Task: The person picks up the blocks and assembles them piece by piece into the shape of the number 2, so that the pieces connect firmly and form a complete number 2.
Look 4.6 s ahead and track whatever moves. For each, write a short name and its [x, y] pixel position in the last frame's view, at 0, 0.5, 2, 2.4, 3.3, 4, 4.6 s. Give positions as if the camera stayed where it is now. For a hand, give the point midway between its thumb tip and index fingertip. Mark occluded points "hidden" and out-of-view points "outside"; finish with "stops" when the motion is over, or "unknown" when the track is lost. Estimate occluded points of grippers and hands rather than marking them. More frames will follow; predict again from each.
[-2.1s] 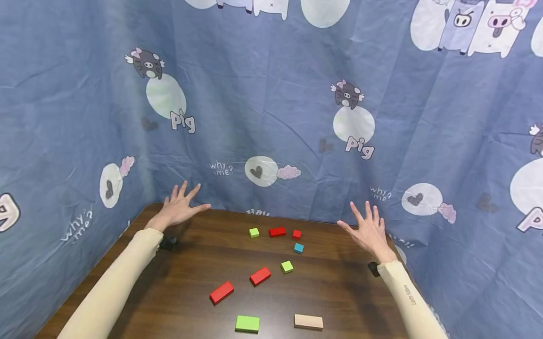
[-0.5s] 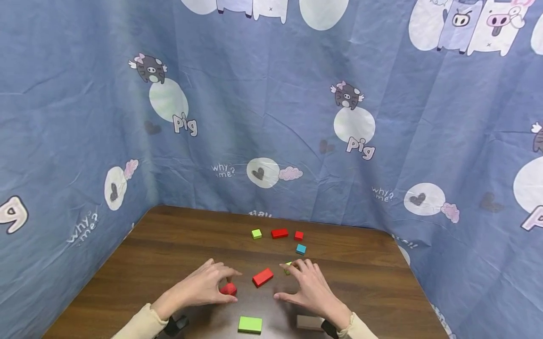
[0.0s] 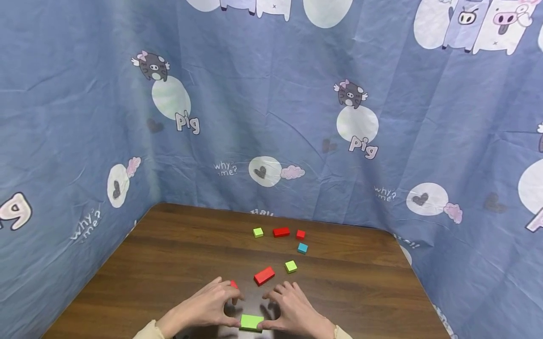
green rectangular block: [252, 323] [252, 323] [250, 310] stops
left hand: [235, 311] [238, 321] [237, 310] stops
right hand: [254, 310] [252, 322] [251, 310] [251, 310] [283, 280] [310, 288] [304, 316]

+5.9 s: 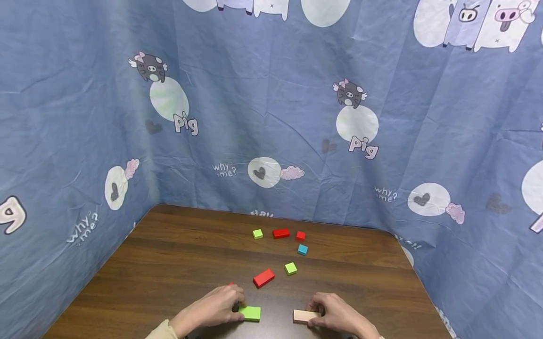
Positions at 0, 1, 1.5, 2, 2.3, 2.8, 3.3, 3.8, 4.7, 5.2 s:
natural wood rectangular block: [307, 316] [283, 314] [276, 315] [273, 315] [273, 314] [270, 312] stops
left hand: [236, 312] [236, 312] [237, 312] [237, 312] [238, 313] [250, 313] [250, 314] [250, 315] [249, 314] [246, 303]
right hand: [300, 316] [275, 313] [268, 313] [266, 314] [262, 313] [256, 312] [254, 312] stops

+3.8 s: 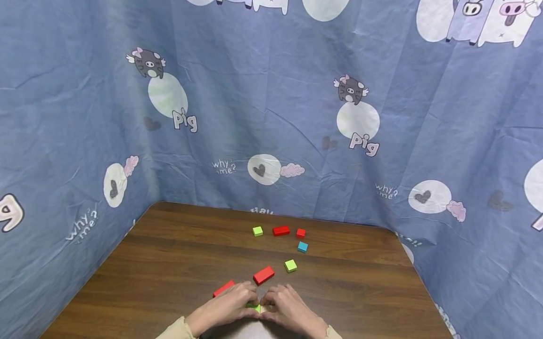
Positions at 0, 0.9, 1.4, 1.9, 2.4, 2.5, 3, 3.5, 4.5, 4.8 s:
red rectangular block: [224, 288] [224, 288] [224, 288] [224, 288] [224, 288] [224, 288] [228, 293] [228, 293] [237, 289] [241, 288]
left hand: [250, 312] [249, 311] [246, 300] [238, 278] [231, 277] [228, 278] [219, 287] [219, 289] [228, 286] [231, 286]

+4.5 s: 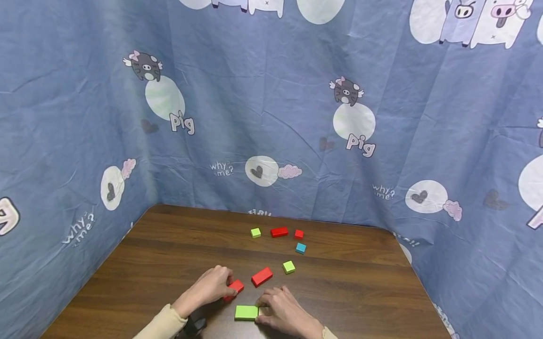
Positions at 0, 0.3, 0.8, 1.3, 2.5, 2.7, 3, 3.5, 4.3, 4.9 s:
red rectangular block: [233, 289] [237, 289] [241, 291] stops
left hand: [226, 288] [230, 288] [233, 291] stops
right hand: [249, 312] [249, 312] [249, 312] [249, 312] [249, 312] [249, 309] [258, 296] [282, 272] [286, 262] [269, 261]

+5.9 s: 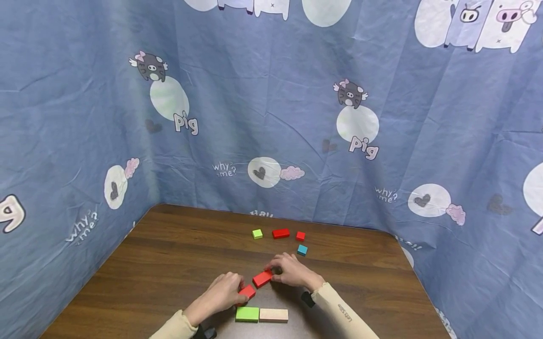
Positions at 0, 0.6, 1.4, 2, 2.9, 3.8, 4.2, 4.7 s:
right hand: [260, 273] [263, 274] [260, 276] [258, 277] [258, 272] [280, 255] [288, 255] [288, 260]

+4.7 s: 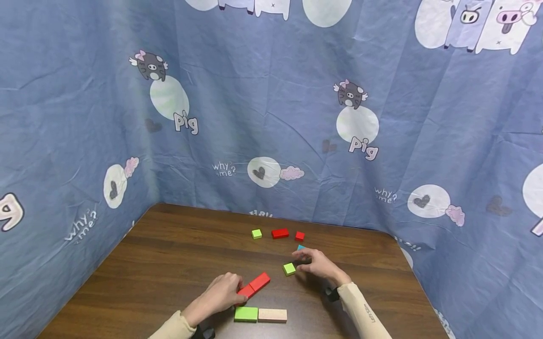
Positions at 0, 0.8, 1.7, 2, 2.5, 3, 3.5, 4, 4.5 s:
small green square block: [289, 268] [289, 268] [285, 268] [283, 269] [281, 269] [278, 270] [276, 271] [274, 273] [272, 273]
right hand: [287, 260] [284, 265] [280, 265] [278, 265] [275, 266] [273, 267] [271, 268] [268, 269] [266, 269]

